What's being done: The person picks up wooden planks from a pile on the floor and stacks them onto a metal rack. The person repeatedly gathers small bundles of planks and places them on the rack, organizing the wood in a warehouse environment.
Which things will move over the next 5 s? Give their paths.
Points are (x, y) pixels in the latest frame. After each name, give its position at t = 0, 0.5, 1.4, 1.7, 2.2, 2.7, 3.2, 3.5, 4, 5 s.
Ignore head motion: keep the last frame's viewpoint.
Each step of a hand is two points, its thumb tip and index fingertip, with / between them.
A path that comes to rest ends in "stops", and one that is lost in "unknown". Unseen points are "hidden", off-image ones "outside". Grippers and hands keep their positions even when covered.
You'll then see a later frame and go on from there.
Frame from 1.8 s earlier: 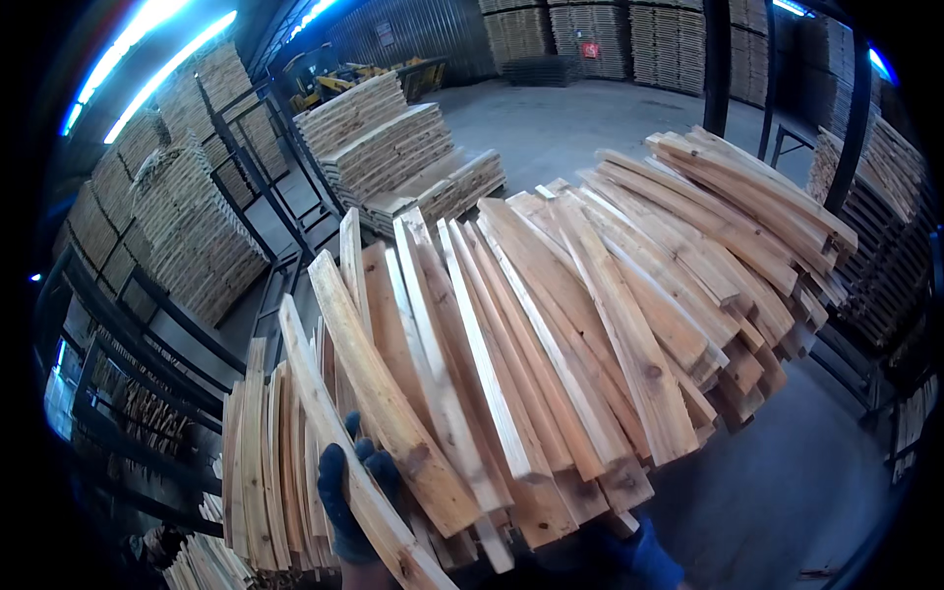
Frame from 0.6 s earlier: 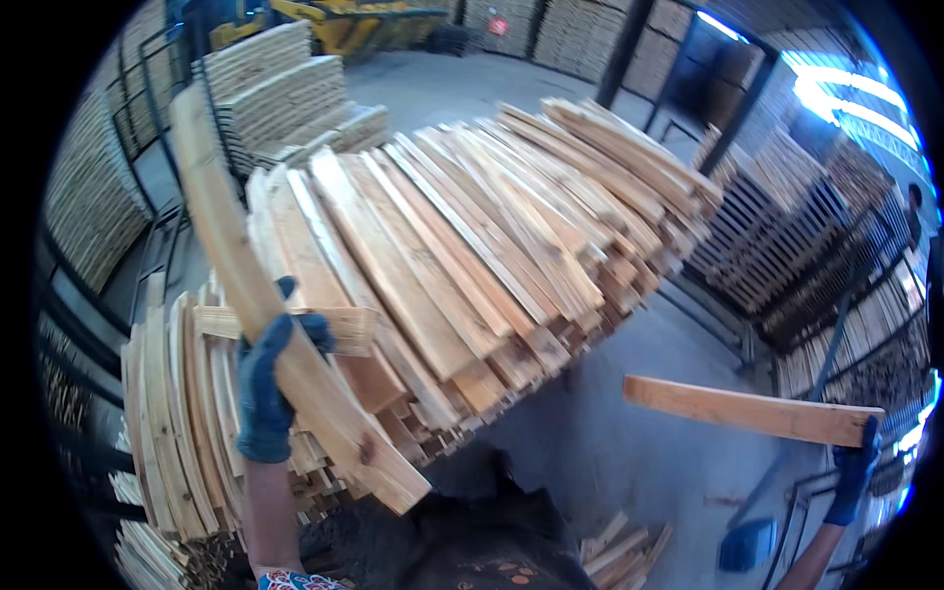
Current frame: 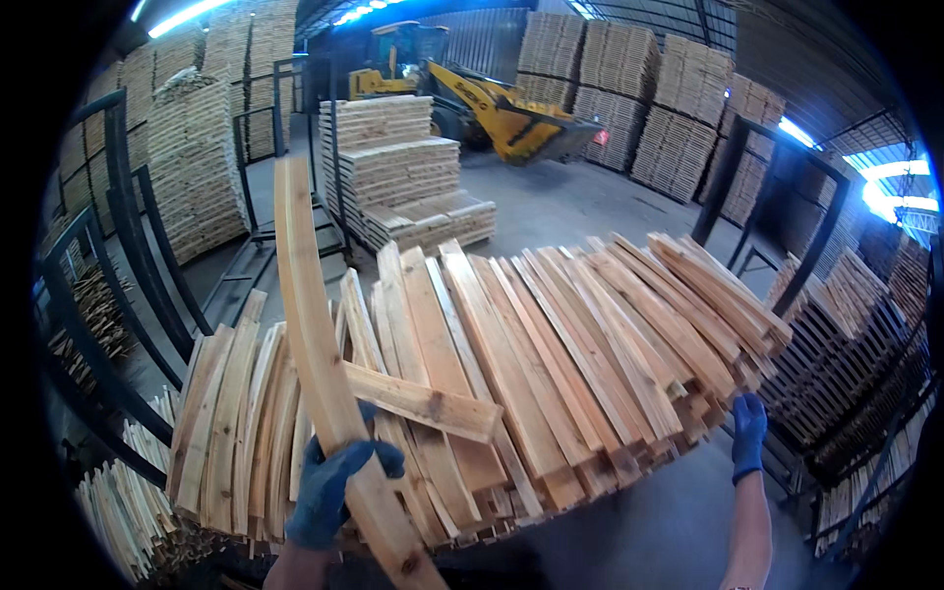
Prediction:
long narrow wooden plank: (327, 391) (241, 388) (243, 511) (240, 513) (264, 502) (241, 522) (192, 481) (212, 447) (330, 422) hidden
short knotty wooden plank: (413, 401) (413, 401) (413, 401) (413, 401) (413, 401) (376, 370) (233, 411) (233, 411) (233, 411) hidden
left hand: (366, 447)/(365, 414) (309, 476)/(313, 471) (320, 541)/(306, 541) (323, 539)/(294, 532) (340, 532)/(316, 522) (271, 536)/(264, 517) (221, 526)/(216, 500) (231, 479)/(236, 458) (347, 408)/(330, 399) (274, 442)/(302, 425)
right hand: (736, 396)/(740, 392) (485, 263)/(488, 257) (431, 252)/(441, 260) (385, 235)/(385, 232) (353, 316)/(343, 299) (375, 379)/(353, 346) (357, 476)/(344, 457) (509, 563)/(522, 565) (483, 541)/(468, 550) (342, 545)/(365, 513)

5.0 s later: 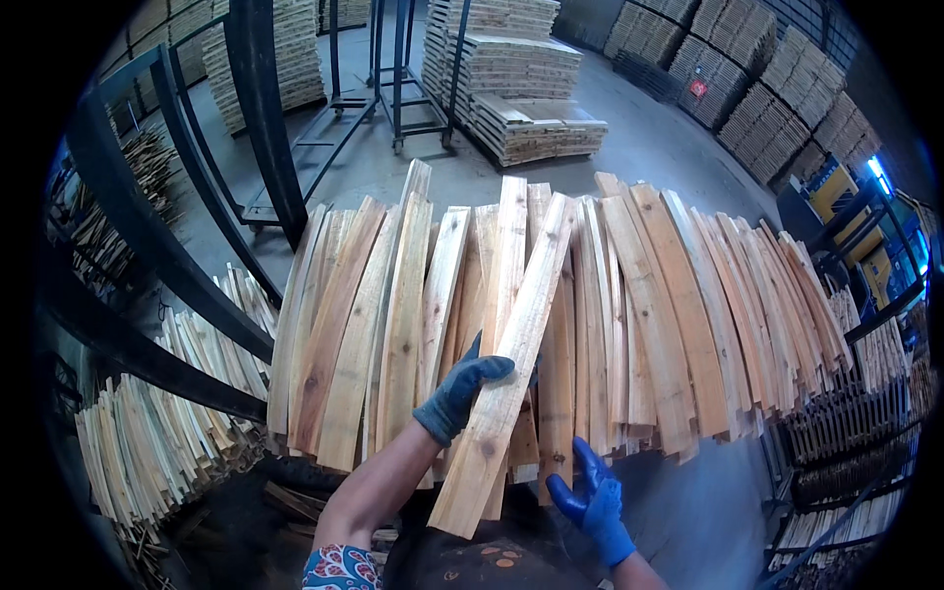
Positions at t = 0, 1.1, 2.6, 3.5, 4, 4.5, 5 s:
bundle of narrow wooden planks: (504, 361) (327, 304) (408, 276) (823, 362) (714, 525) (701, 516) (736, 484)
left hand: (507, 366)/(514, 340) (296, 404)/(291, 348) (417, 443)/(367, 364) (719, 538)/(738, 479) (714, 540)/(733, 511) (718, 518)/(710, 515) (748, 481)/(739, 476)
right hand: (556, 476)/(581, 440) (391, 375)/(384, 342) (457, 414)/(487, 328) (747, 523)/(768, 451) (728, 527)/(717, 517) (716, 515)/(707, 510) (751, 478)/(743, 476)

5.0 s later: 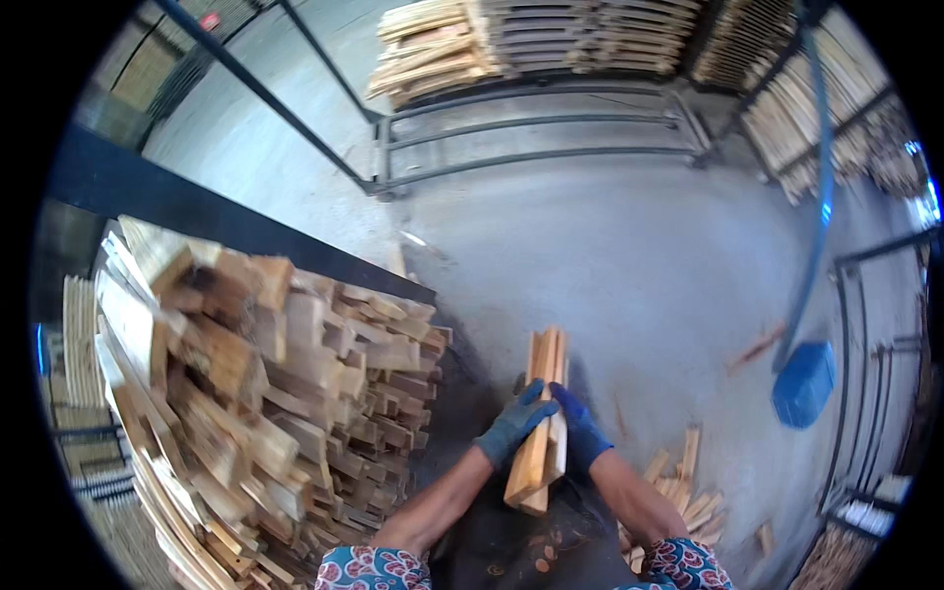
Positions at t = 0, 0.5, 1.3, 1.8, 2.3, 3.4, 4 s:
bundle of narrow wooden planks: (540, 420) (523, 257) (399, 213) (351, 221) (295, 260) (304, 246) (304, 246)
left hand: (553, 402)/(544, 382) (531, 267)/(521, 275) (400, 215)/(399, 226) (353, 213)/(335, 224) (293, 268)/(298, 273) (339, 247)/(334, 274) (459, 233)/(449, 249)
right hand: (557, 386)/(543, 389) (525, 243)/(514, 266) (398, 209)/(400, 222) (347, 227)/(354, 235) (290, 249)/(298, 263) (324, 239)/(304, 236) (497, 199)/(500, 204)

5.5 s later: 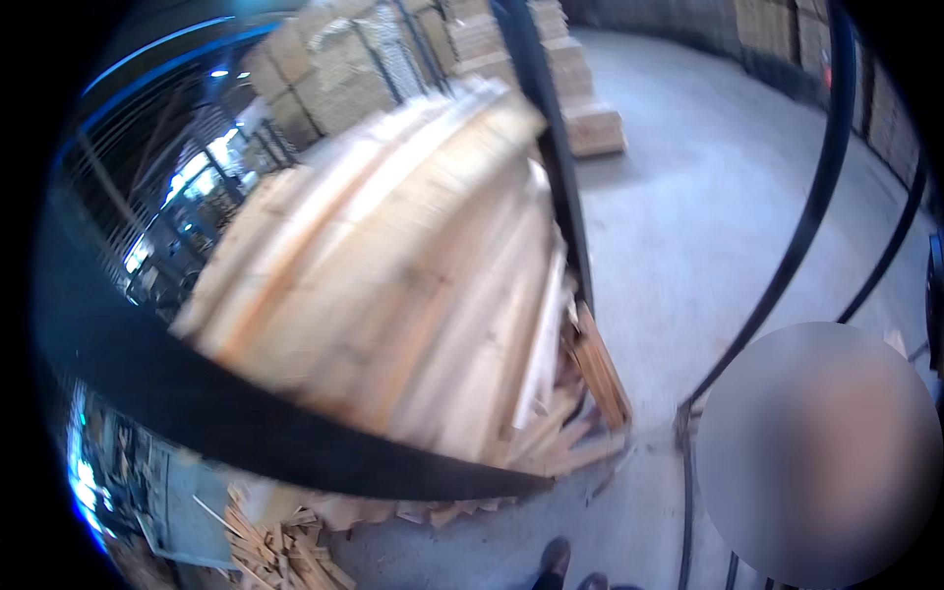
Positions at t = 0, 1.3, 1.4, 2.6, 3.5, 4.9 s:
left hand: outside (333, 576)/(340, 574) (337, 577)/(343, 576) outside outside outside
right hand: outside/(607, 589) (419, 544)/(422, 540) (419, 536)/(423, 533) (298, 510)/(301, 513) (291, 545)/(296, 547) outside

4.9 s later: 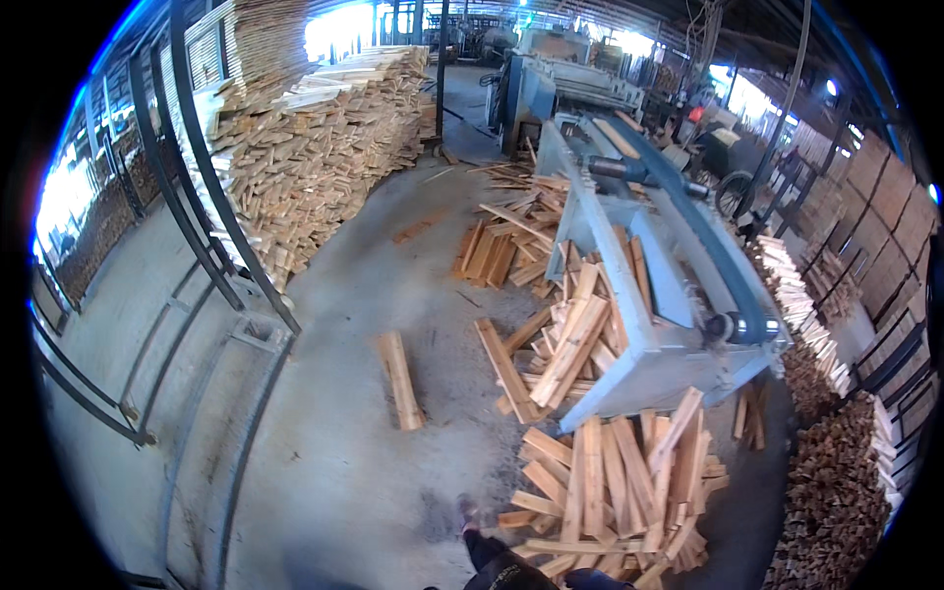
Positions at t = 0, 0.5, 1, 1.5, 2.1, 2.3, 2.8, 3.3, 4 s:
left hand: outside/(434, 589) (368, 484)/(374, 488) (382, 276)/(383, 283) (454, 220)/(456, 229) (528, 203)/(532, 212) (541, 203)/(544, 211) (547, 192)/(553, 203) (537, 191)/(543, 203) (529, 195)/(533, 196)
right hand: (561, 582)/(558, 573) (525, 419)/(513, 421) (499, 361)/(498, 369) (520, 234)/(523, 238) (587, 187)/(597, 185) (588, 198)/(597, 198) (573, 194)/(586, 193) (557, 187)/(572, 193) (571, 184)/(583, 189)

